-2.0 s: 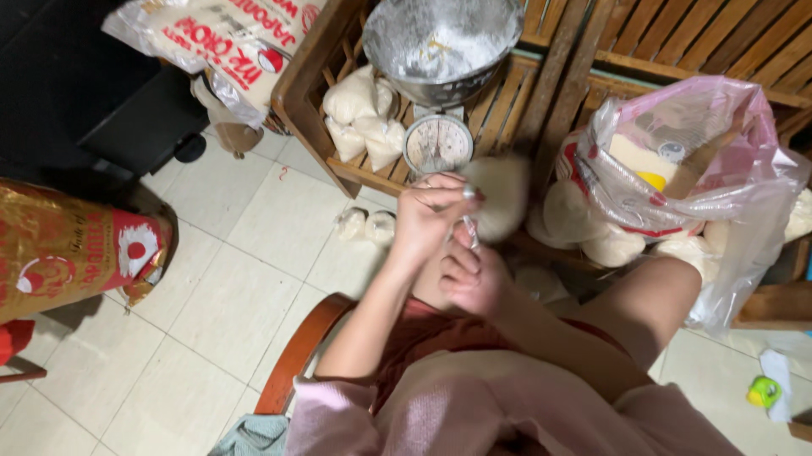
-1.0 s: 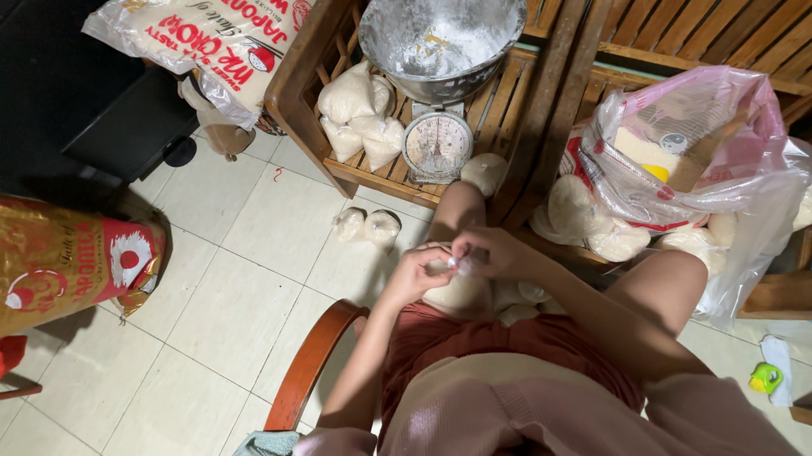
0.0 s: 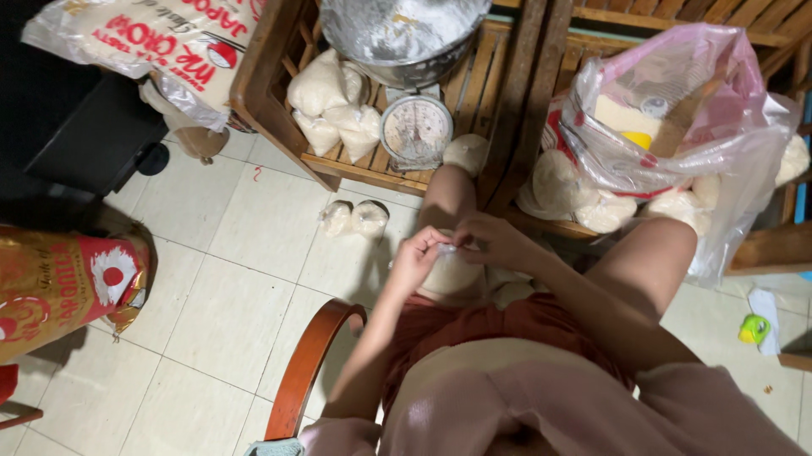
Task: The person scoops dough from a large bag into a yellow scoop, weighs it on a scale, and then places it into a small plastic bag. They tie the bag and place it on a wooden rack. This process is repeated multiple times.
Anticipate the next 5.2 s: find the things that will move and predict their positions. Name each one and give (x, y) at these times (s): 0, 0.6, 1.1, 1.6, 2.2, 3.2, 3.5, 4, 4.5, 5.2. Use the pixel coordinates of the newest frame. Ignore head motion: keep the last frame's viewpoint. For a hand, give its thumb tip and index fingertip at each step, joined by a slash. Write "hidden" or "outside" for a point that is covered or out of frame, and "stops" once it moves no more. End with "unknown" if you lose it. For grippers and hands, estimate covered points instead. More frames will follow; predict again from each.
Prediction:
small knotted bag of white filling: (450, 272) (498, 238) (587, 238) (567, 155) (553, 164) (582, 127) stops
small clear open plastic bag: hidden hidden hidden hidden hidden hidden (706, 185) (632, 187) (641, 199) (643, 180)
pack of empty clear plastic bags: (736, 196) (736, 196) (736, 196) (736, 196) (736, 196) (744, 177) (712, 223) (685, 233) (686, 225) (721, 224)
left hand: (446, 245)/(449, 244) (481, 219)/(486, 219) (573, 213)/(575, 216) (551, 131)/(546, 129) (545, 137)/(550, 125) (687, 207)/(687, 202) (714, 139)/(715, 136) (624, 124)/(627, 131) (619, 185)/(638, 154) (627, 110)/(635, 101)
right hand: (463, 257)/(459, 245) (522, 185)/(507, 186) (602, 228)/(568, 235) (551, 175)/(569, 153) (581, 183)/(578, 177) (769, 162)/(788, 148) (734, 224)/(734, 202) (708, 222)/(731, 209) (694, 221)/(712, 210) (691, 212)/(701, 199)

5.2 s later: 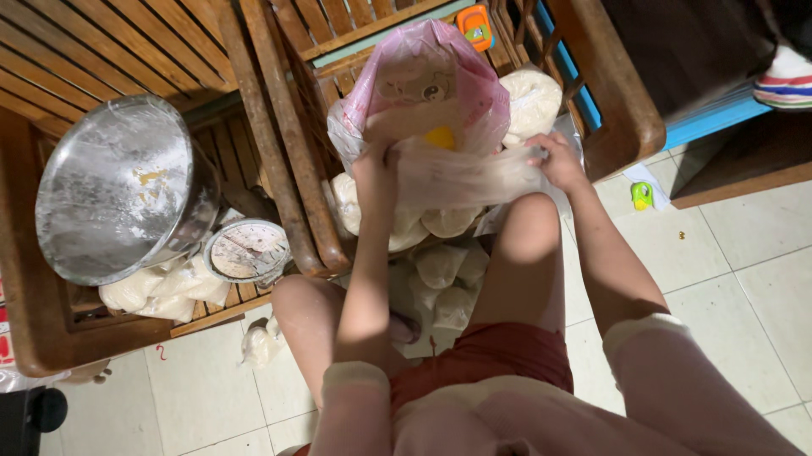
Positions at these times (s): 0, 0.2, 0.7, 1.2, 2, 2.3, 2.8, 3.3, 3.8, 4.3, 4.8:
small clear open plastic bag: (463, 177) (468, 173) (463, 172) (387, 197) (419, 195) (423, 192) (420, 179) (335, 81) (365, 103) stops
yellow plastic scoop: (439, 138) (439, 138) (439, 138) (439, 138) (439, 138) (439, 138) (439, 138) (429, 144) (458, 119) (425, 149) (441, 112)
left hand: (393, 151)/(393, 139) (410, 149)/(414, 134) (385, 158)/(384, 147) (303, 165)/(313, 188) (400, 201)/(388, 183) (389, 204)/(386, 184) (365, 199)/(375, 193) (317, 134)/(299, 105) (342, 141)/(337, 111) (346, 143)/(342, 114) (370, 136)/(344, 93)
right hand: (528, 162)/(527, 148) (520, 158)/(517, 144) (529, 138)/(527, 137) (538, 138)/(551, 124) (434, 174)/(438, 165) (460, 162)/(458, 146) (457, 132)/(451, 124) (425, 159)/(421, 153) (440, 129)/(456, 130) (433, 160)/(437, 159) (470, 120)/(463, 124)

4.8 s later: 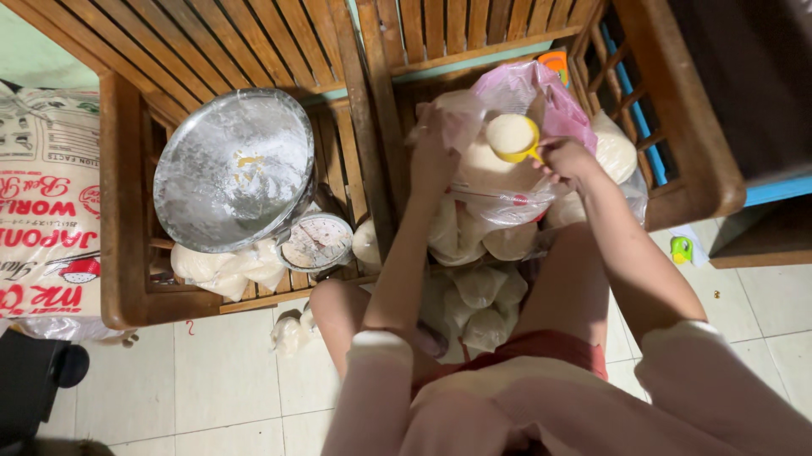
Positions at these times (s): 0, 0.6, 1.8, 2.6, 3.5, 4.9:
small clear open plastic bag: (457, 123) (491, 161) (463, 159) (506, 161) (440, 131) (245, 205)
yellow plastic scoop: (513, 138) (500, 126) hidden (515, 119) (510, 24) (250, 96)
left hand: (452, 149)/(438, 106) (490, 145)/(476, 96) (450, 185)/(447, 132) (503, 151)/(474, 109) (431, 133)/(412, 63) (223, 229)/(203, 192)
right hand: (541, 150)/(533, 153) (529, 159)/(514, 139) (465, 192)/(461, 192) (547, 155)/(536, 140) (465, 96)/(472, 94) (277, 166)/(275, 152)

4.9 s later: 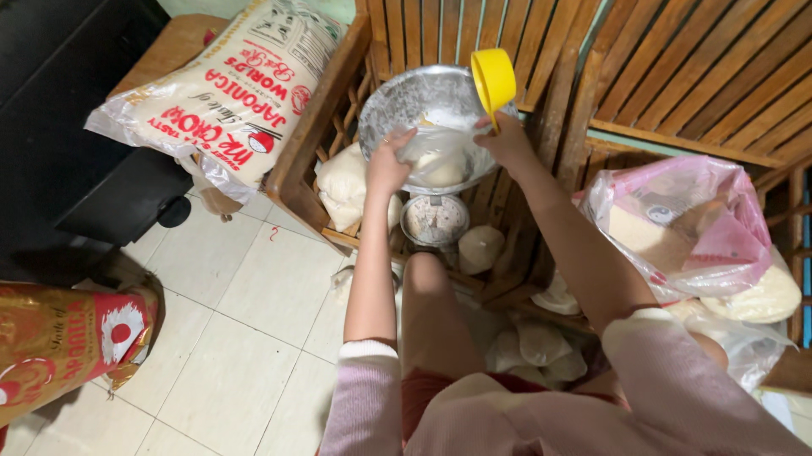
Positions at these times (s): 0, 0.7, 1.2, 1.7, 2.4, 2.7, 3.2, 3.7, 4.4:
small clear open plastic bag: (441, 155) (423, 151) (423, 151) (423, 151) (423, 151) (423, 151) (423, 151) (419, 159) (425, 167)
yellow plastic scoop: (494, 79) (683, 203) (622, 251) (597, 233) (606, 231) (638, 224) (659, 180) (484, 133) (422, 147)
left hand: (407, 164)/(415, 130) (557, 165)/(568, 143) (593, 225)/(599, 204) (593, 224)/(595, 216) (590, 220)/(600, 208) (604, 210)/(616, 186) (534, 170)/(545, 152) (381, 159)/(379, 136) (413, 164)/(403, 115)
right hand: (475, 140)/(479, 129) (666, 229)/(662, 223) (613, 268)/(617, 267) (610, 266)/(601, 259) (617, 250)/(607, 247) (658, 251)/(647, 250) (695, 210)/(686, 209) (528, 144)/(516, 151) (451, 154)/(450, 150)

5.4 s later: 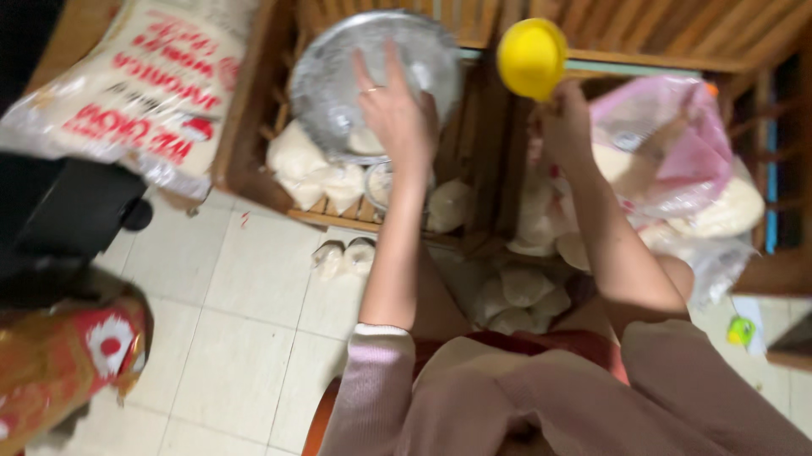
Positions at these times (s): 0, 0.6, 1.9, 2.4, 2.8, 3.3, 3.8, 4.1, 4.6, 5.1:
small clear open plastic bag: (362, 127) (362, 127) (362, 127) (378, 130) (373, 139) (369, 123) (363, 119) stops
yellow plastic scoop: (532, 58) (604, 155) (580, 105) (386, 92) (353, 113) (345, 82) (512, 52) (632, 113) (567, 173) (588, 155)
left hand: (414, 99)/(385, 42) (556, 144)/(555, 124) (440, 107)/(453, 85) (358, 126)/(338, 96) (358, 132)/(328, 86) (342, 120)/(318, 72) (424, 109)/(420, 76) (535, 134)/(547, 117) (552, 161)/(557, 151) (553, 140)/(554, 133)
right hand: (543, 111)/(549, 100) (601, 175)/(601, 176) (614, 123)/(600, 136) (433, 96)/(429, 107) (377, 118)/(382, 115) (403, 114)/(396, 99) (531, 96)/(534, 86) (628, 143)/(626, 146) (554, 199)/(557, 200) (600, 178)/(593, 177)

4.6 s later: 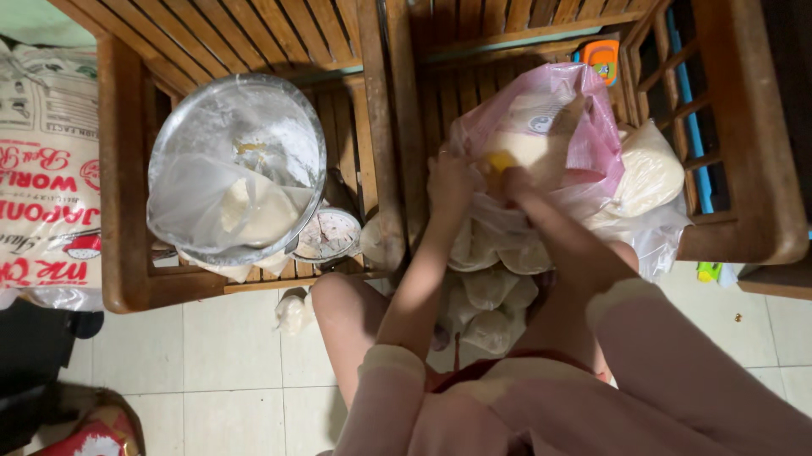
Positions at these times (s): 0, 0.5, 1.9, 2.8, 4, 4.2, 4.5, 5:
small clear open plastic bag: (235, 206) (235, 206) (251, 217) (259, 216) (227, 218) (227, 218) (229, 218) (233, 211)
yellow plastic scoop: (501, 162) (511, 148) (178, 231) (185, 233) (526, 152) (503, 195) stops
left hand: (470, 174)/(473, 160) (460, 159)/(461, 148) (239, 215)/(165, 183) (244, 211)/(171, 182) (435, 226)/(430, 198) (343, 207)/(349, 186) (195, 234)/(138, 219) (176, 201)/(169, 187)
right hand: (498, 189)/(502, 188) (534, 163)/(526, 164) (268, 194)/(264, 191) (264, 190)/(268, 190) (499, 147)/(496, 146) (428, 145)/(425, 147) (262, 162)/(278, 145) (254, 147)/(253, 138)

